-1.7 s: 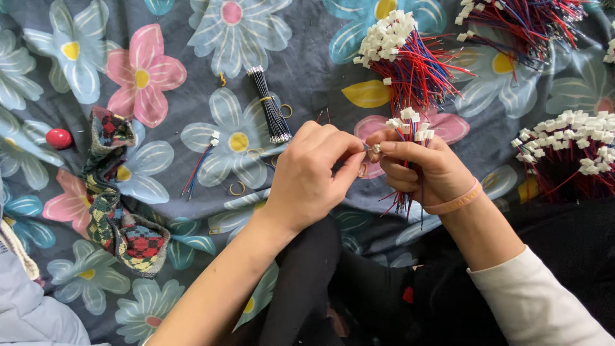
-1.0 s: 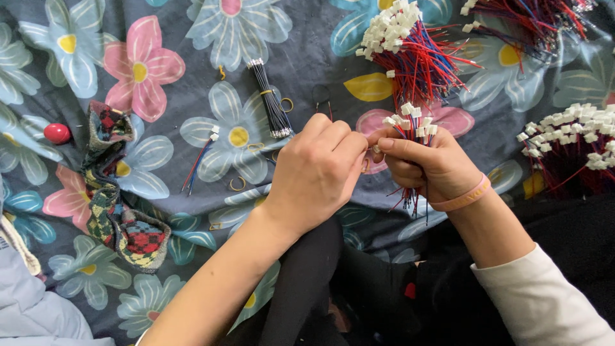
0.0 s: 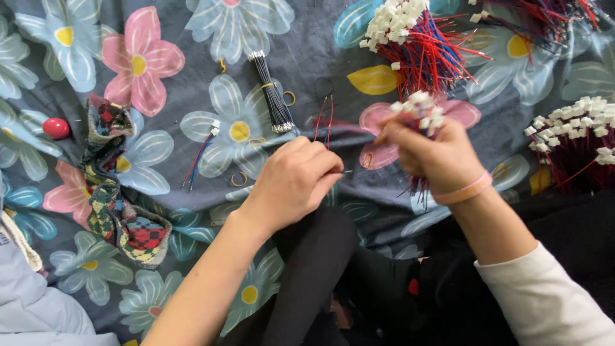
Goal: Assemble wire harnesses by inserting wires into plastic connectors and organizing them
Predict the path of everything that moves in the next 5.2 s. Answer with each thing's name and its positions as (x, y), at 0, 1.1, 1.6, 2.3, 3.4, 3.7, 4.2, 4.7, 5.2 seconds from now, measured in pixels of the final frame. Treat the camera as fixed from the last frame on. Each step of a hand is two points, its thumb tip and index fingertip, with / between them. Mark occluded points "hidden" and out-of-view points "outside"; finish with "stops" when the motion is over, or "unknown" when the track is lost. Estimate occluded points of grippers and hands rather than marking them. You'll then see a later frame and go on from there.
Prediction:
small bunch of red and blue wire harnesses: (420, 133) (394, 152) (459, 113) (454, 114) (413, 140) (413, 139) (414, 139) (409, 137) (407, 141)
left hand: (339, 175)/(335, 172) (350, 165)/(349, 162) (341, 161)/(337, 162) (221, 119)/(216, 123) (312, 120)/(307, 125) (311, 122)/(310, 123) (316, 114)/(310, 113) (361, 146)/(363, 141) (360, 156)/(360, 160)
right hand: (388, 126)/(382, 139) (364, 154)/(362, 155) (438, 90)/(455, 110) (412, 108)/(404, 111) (380, 139)/(368, 142) (381, 139)/(369, 142) (378, 137)/(370, 140) (375, 136)/(370, 141) (374, 140)/(365, 146)

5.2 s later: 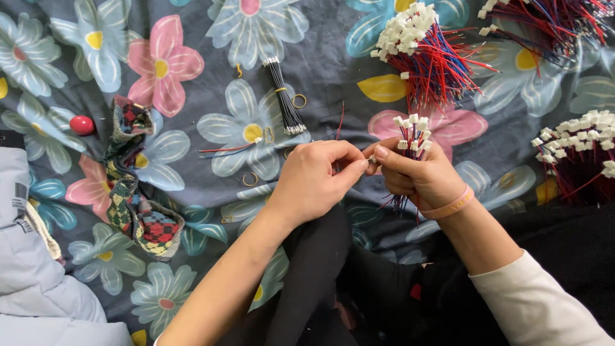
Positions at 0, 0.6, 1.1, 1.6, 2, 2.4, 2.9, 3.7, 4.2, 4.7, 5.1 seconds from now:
small bunch of red and blue wire harnesses: (410, 152) (406, 158) (398, 160) (395, 163) (397, 163) (395, 165) (400, 161) (398, 163) (408, 148) (511, 109) (508, 114)
white connector with blue wire: (371, 161) (366, 165) (364, 168) (359, 168) (360, 167) (358, 167) (362, 162) (359, 162) hidden hidden hidden
left hand: (363, 166)/(363, 169) (354, 169)/(355, 175) (358, 173)/(356, 176) (348, 168)/(352, 172) (353, 172)/(356, 175) (352, 170)/(354, 173) (354, 160)/(356, 169) (357, 159)/(355, 168) (361, 165)/(367, 175) (337, 220)/(345, 216) (343, 148)/(320, 144)
right hand: (378, 150)/(369, 155) (372, 155)/(366, 157) (369, 161)/(367, 171) (364, 159)/(355, 164) (365, 157)/(355, 162) (364, 160)/(359, 166) (370, 156)/(361, 162) (365, 155)/(361, 167) (374, 134)/(371, 151) (491, 81)/(464, 102) (477, 92)/(458, 83)

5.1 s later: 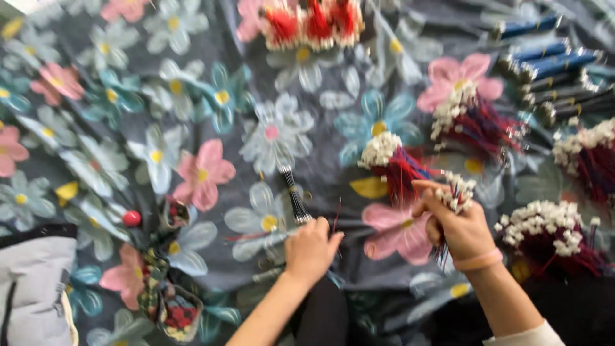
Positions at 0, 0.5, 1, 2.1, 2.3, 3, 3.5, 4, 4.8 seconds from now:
small bunch of red and blue wire harnesses: (454, 207) (466, 198) (391, 70) (371, 102) (368, 107) (373, 229) (378, 230) (376, 232) (373, 239)
single red wire: (337, 217) (332, 217) (327, 216) (302, 204) (306, 212) (314, 247) (322, 243) stops
single blue wire: hidden hidden hidden (301, 222) hidden hidden hidden (289, 248) (322, 250)
left hand: (342, 236)/(323, 233) (332, 230)/(332, 229) (315, 233)/(323, 229) (309, 229)/(309, 235) (312, 232)/(315, 231) (320, 253)/(320, 253) (296, 228)/(302, 230) (318, 250)/(317, 238) (324, 247)/(330, 242)
right hand: (428, 192)/(416, 186) (439, 188)/(430, 179) (380, 80)/(382, 78) unknown

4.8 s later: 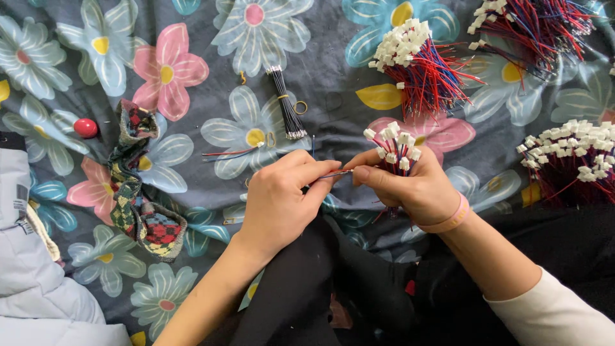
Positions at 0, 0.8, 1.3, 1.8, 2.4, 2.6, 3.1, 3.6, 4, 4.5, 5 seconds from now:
small bunch of red and blue wire harnesses: (396, 165) (399, 158) (399, 157) (398, 152) (385, 166) (366, 186) (373, 183) (394, 164) (397, 156) (399, 158) (392, 163)
single red wire: (333, 173) (339, 172) (343, 173) (333, 173) (323, 173) (311, 201) (322, 190) (333, 177) (343, 166) (342, 167) hidden
single blue wire: (329, 177) (335, 176) (339, 177) (315, 152) (281, 116) (268, 102) (294, 141) (316, 173) (295, 183) (298, 182) (306, 189)
left hand: (332, 173)/(341, 166) (337, 170)/(344, 174) (339, 169)/(345, 179) (348, 169)/(350, 157) (298, 125)/(311, 130) (271, 113)/(285, 114) (310, 127)/(317, 128) (346, 171)/(347, 169) (343, 171)/(342, 178) (342, 169)/(339, 178) (342, 178)/(342, 188)
right hand: (356, 171)/(351, 164) (367, 163)/(351, 161) (368, 163)/(352, 160) (369, 154)/(355, 151) (349, 175)/(340, 166) (333, 202)/(326, 193) (338, 195)/(335, 189) (357, 173)/(355, 180) (363, 170)/(351, 157) (363, 172)/(351, 163) (357, 176)/(346, 172)

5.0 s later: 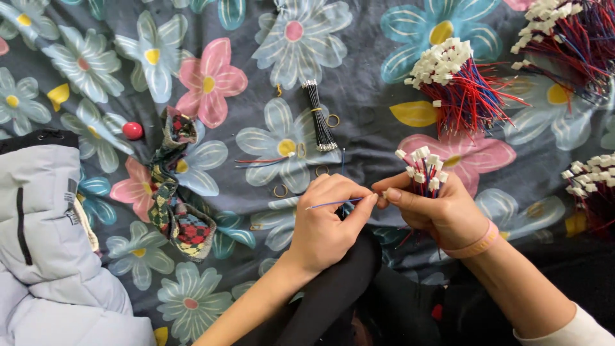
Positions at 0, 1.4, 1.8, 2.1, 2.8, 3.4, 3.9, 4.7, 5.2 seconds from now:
small bunch of red and blue wire harnesses: (425, 183) (436, 163) (491, 67) hidden hidden hidden hidden hidden hidden
large bundle of red and blue wire harnesses: (457, 84) (457, 84) (457, 84) (444, 80) (431, 68) (462, 129) (431, 184) stops
bundle of black wires: (318, 115) (318, 115) (318, 115) (318, 115) (318, 115) (318, 115) (318, 115) (412, 158) (395, 181)
single blue wire: (343, 161) hidden hidden (253, 173) (259, 171) stops
left hand: (373, 195)/(373, 204) (366, 186)/(346, 178) (304, 166)/(303, 164) (260, 180)/(256, 182) (253, 172)/(252, 170) (312, 150)/(311, 148) (398, 173)/(391, 162) (427, 203)/(431, 166) (413, 190)/(423, 190)
right hand: (388, 193)/(376, 188) (408, 152)/(399, 163) (451, 101)/(492, 57) (420, 127)/(470, 29) (426, 93)/(444, 33) (442, 129)/(453, 103) (429, 179)/(443, 168) (420, 163)/(410, 142) (412, 172)/(392, 162)

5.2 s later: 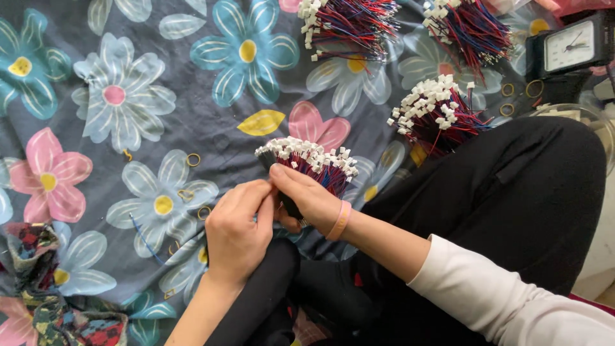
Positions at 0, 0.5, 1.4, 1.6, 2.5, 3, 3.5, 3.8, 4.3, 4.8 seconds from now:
bundle of black wires: (279, 183) (284, 192) (274, 192) (291, 180) (294, 170) (287, 172) (291, 170) (291, 167) (292, 162) (292, 167)
left hand: (269, 189)/(275, 186) (267, 193)/(267, 194) (221, 179)/(223, 181) (235, 182)/(235, 178) (248, 212)/(250, 212) (183, 175)/(187, 179) (147, 151)/(139, 150) (195, 162)/(190, 154) (182, 232)/(190, 219) (196, 220)/(194, 221)
right hand: (275, 171)/(261, 169) (275, 190)/(258, 198) (280, 198)/(261, 188) (287, 182)/(269, 174) (288, 181)/(284, 188) (282, 182)/(279, 191) (286, 176)/(288, 188) (285, 173)/(288, 186) (284, 165)/(285, 180) (282, 165)/(284, 187)

